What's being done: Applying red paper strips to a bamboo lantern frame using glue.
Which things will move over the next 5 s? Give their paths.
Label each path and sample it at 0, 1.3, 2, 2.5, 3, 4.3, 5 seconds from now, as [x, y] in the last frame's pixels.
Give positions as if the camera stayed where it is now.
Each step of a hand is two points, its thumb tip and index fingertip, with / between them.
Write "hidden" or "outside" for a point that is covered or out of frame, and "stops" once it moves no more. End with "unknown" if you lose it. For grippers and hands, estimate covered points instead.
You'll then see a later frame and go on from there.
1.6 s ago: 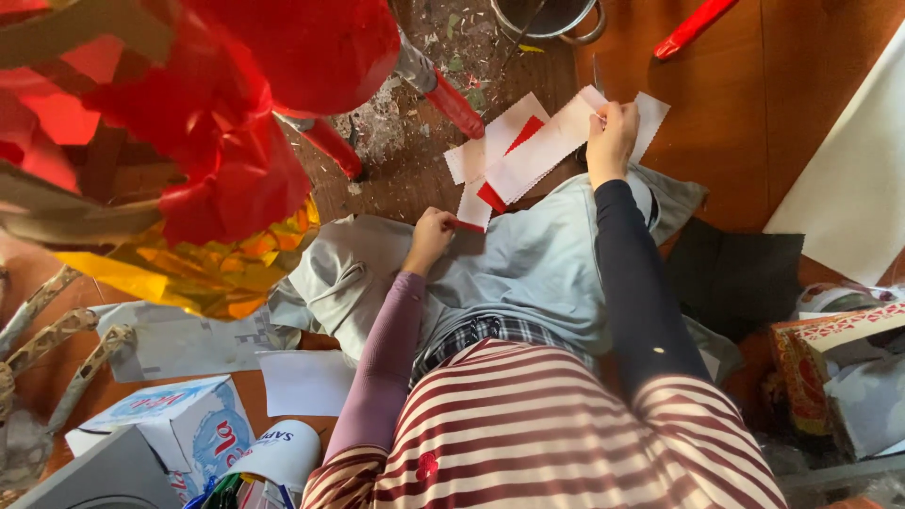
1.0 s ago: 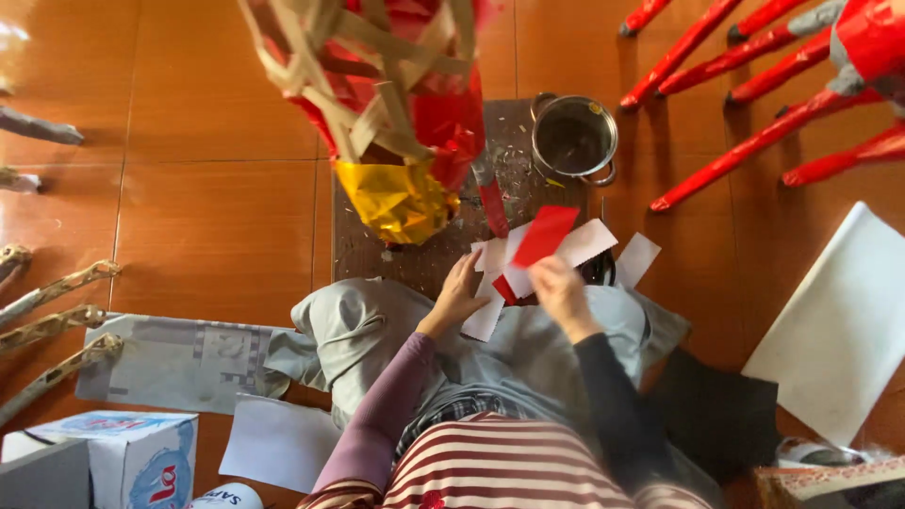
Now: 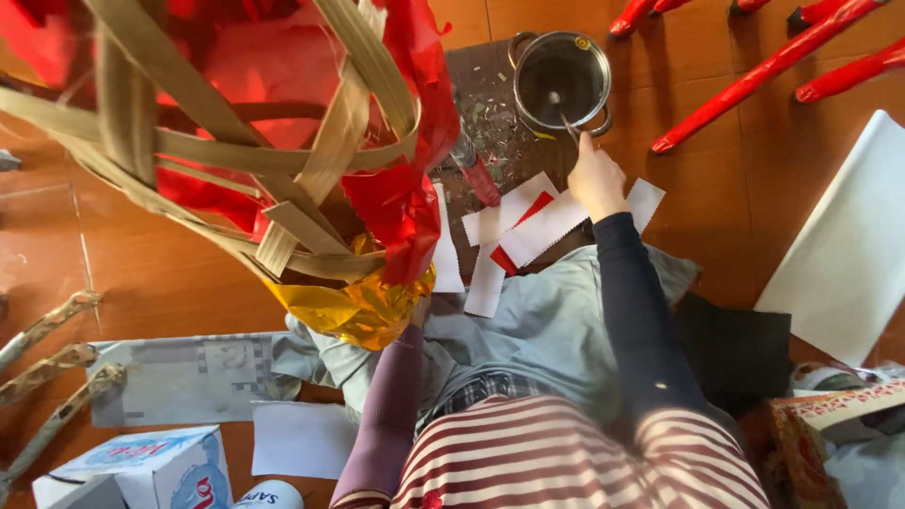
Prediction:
red paper strip with white back: [444, 243] [437, 241] [434, 232] [434, 232] [433, 233] [421, 235] [413, 248]
thin glue brush: [568, 126] [456, 257] [439, 286] [451, 300] [415, 229] [527, 145] [502, 229]
left hand: [437, 253]/[446, 250] [444, 266]/[448, 256] [442, 256]/[447, 253] [430, 249]/[443, 245] [434, 251]/[447, 248] [404, 239]/[426, 227] [387, 247]/[420, 246]
right hand: [580, 165]/[582, 131] [478, 268]/[470, 256] [487, 305]/[475, 293] [496, 329]/[487, 312] [459, 246]/[446, 234] [532, 157]/[529, 133] [425, 257]/[418, 252]

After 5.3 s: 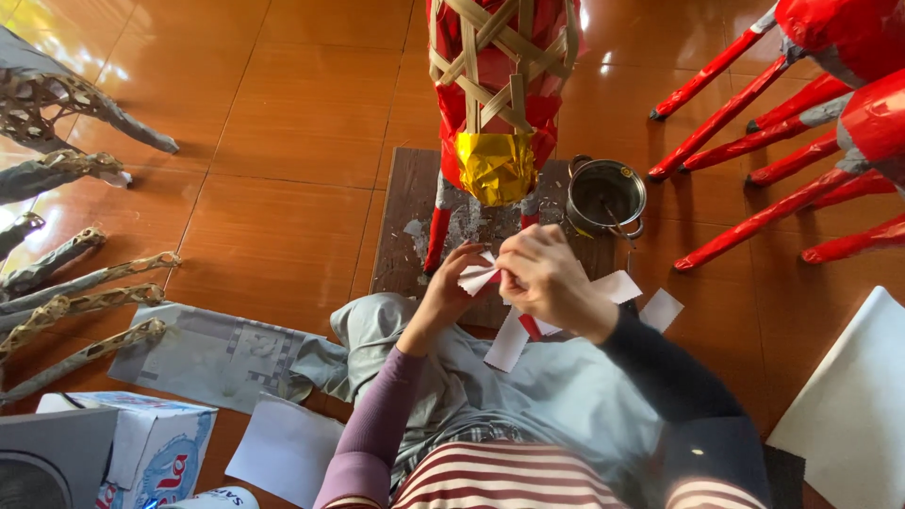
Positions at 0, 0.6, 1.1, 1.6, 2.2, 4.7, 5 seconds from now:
red paper strip with white back: [482, 274] [423, 162] [346, 14] [417, 21] hidden hidden hidden
right hand: [510, 269]/[506, 262] [768, 37]/[719, 57] outside/[654, 0] [612, 3]/[590, 20] [578, 37]/[557, 6] unknown

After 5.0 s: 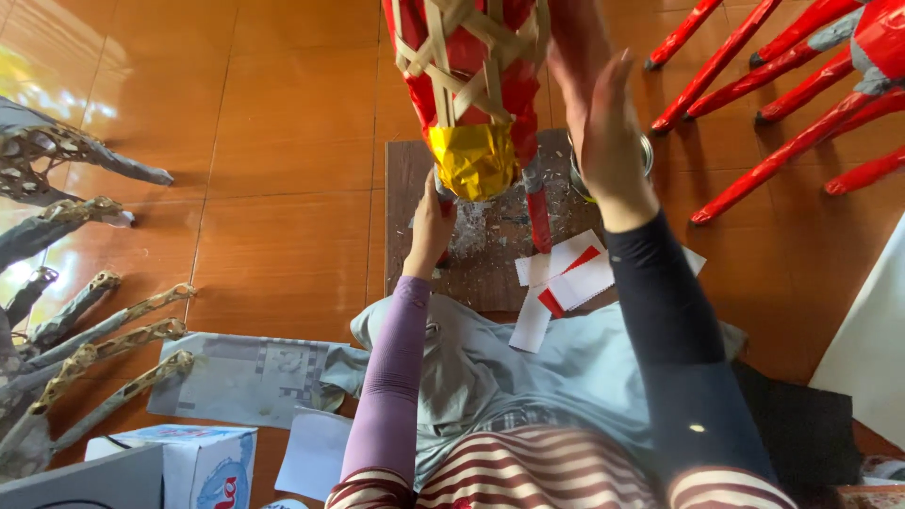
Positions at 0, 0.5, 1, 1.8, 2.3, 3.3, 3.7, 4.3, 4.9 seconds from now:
red paper strip with white back: [583, 281] [583, 281] [605, 222] [605, 230] [583, 224] [446, 261] [443, 259] [459, 266] [461, 276]
thin glue brush: hidden hidden hidden [604, 164] [569, 202] [485, 276] [467, 246] [481, 309] [481, 291]
left hand: [453, 206]/[432, 167] [465, 299]/[463, 287] [483, 309]/[485, 303] [556, 309]/[536, 289] [543, 300]/[544, 290] [487, 303]/[494, 298] [486, 306]/[493, 302] [478, 295]/[488, 292] [481, 298]/[492, 298]
right hand: [632, 64]/[631, 3] [512, 321]/[519, 317] [536, 293]/[540, 294] [602, 195]/[604, 185] [580, 241]/[581, 240] [522, 300]/[517, 290] [502, 279]/[493, 263] [522, 348]/[516, 339] [493, 276]/[490, 269]

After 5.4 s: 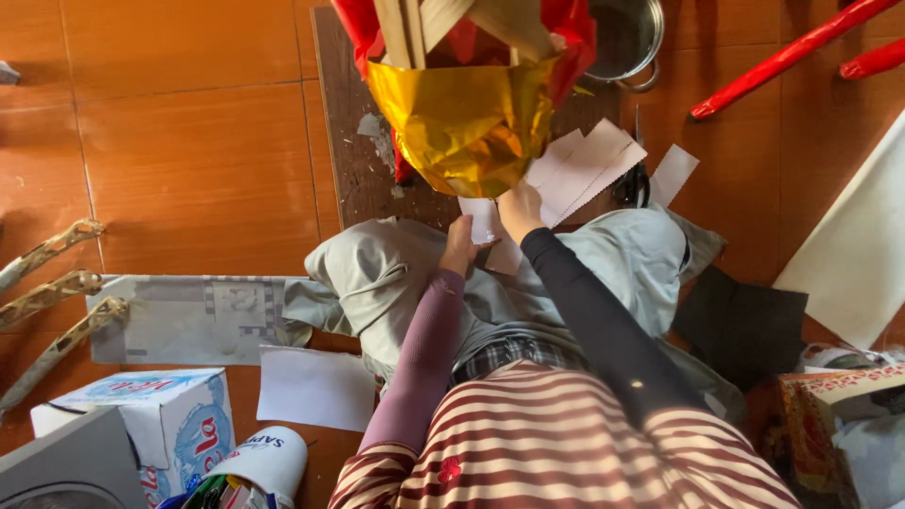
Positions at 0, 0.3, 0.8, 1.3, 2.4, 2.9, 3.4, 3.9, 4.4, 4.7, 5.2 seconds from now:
red paper strip with white back: [479, 218] [475, 206] [484, 192] [476, 189] [560, 119] outside outside outside outside outside outside
thin glue brush: [497, 213] [497, 200] [621, 88] [710, 106] [710, 106] [710, 106] [710, 106] [710, 106] hidden hidden hidden
left hand: [472, 213]/[483, 204] [471, 212]/[483, 205] [470, 204]/[490, 196] [459, 198]/[483, 208] [302, 264]/[273, 257] unknown
right hand: [498, 187]/[496, 182] [507, 208]/[502, 188] [616, 132]/[628, 103] [505, 227]/[499, 217] outside outside unknown

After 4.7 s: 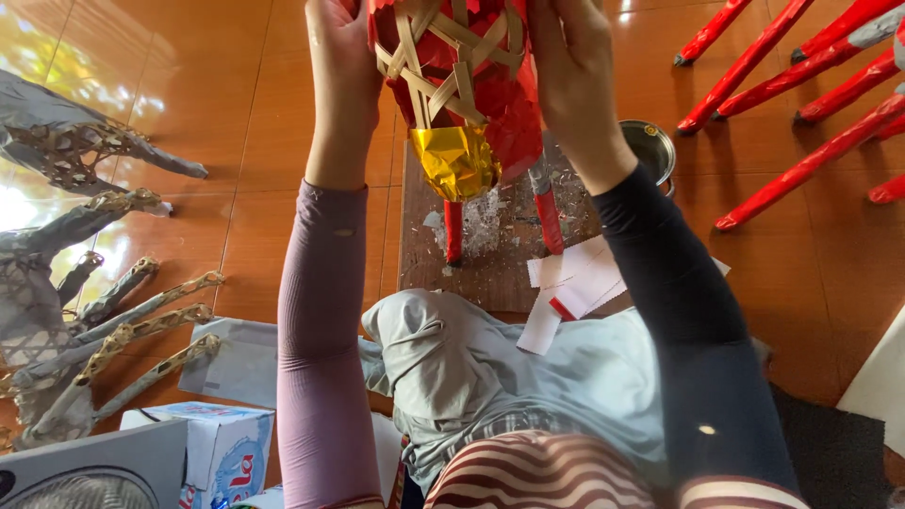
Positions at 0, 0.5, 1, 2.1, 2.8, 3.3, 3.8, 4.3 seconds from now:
red paper strip with white back: [485, 10] [362, 4] [415, 27] hidden hidden [349, 61] stops
red paper strip with white back: [590, 284] [590, 284] [590, 284] [587, 294] [512, 331] [473, 305] [499, 287] [521, 345]
thin glue brush: hidden hidden hidden hidden [612, 207] [579, 243] [611, 257] hidden
left hand: outside/[392, 4] [403, 2]/outside [406, 73]/[440, 42] [504, 329]/[513, 330] [485, 362]/[495, 353] [467, 309]/[472, 297] [490, 296]/[491, 289] [510, 331]/[513, 324]
right hand: [535, 1]/[521, 5] [547, 44]/outside [502, 108]/[551, 47] [555, 314]/[563, 314] [604, 233]/[607, 224] [587, 272]/[587, 273] [616, 292]/[597, 287] [543, 317]/[540, 314]

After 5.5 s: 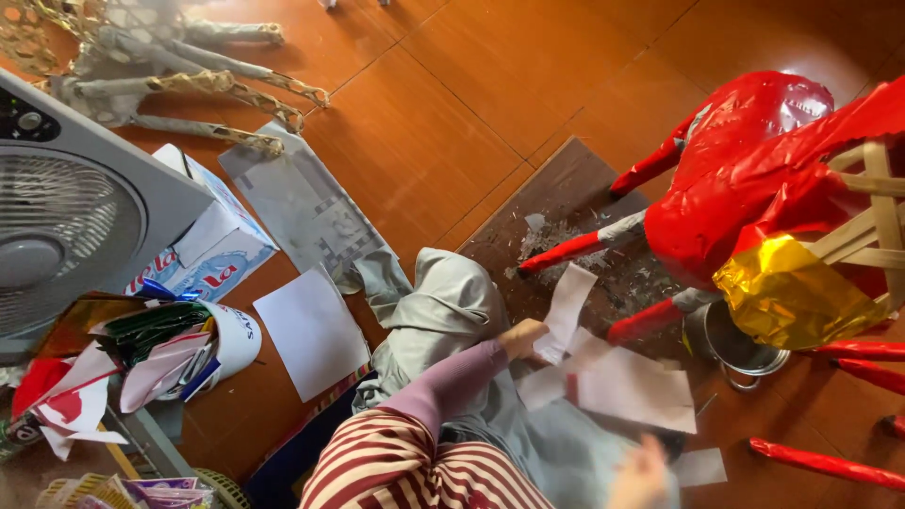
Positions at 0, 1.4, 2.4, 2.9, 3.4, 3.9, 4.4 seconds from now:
red paper strip with white back: [566, 311] [712, 364] outside [899, 151] [848, 146] [828, 146] [787, 161]
left hand: [558, 327]/[563, 332] [583, 281]/[588, 270] outside/[811, 12] outside/[864, 63] [850, 53]/[890, 21] [739, 75]/[772, 44] [718, 101]/[748, 109]
right hand: [638, 449]/[643, 436] [836, 418]/[853, 410] outside outside [835, 186]/outside [792, 200]/[896, 192] [725, 223]/[766, 198]

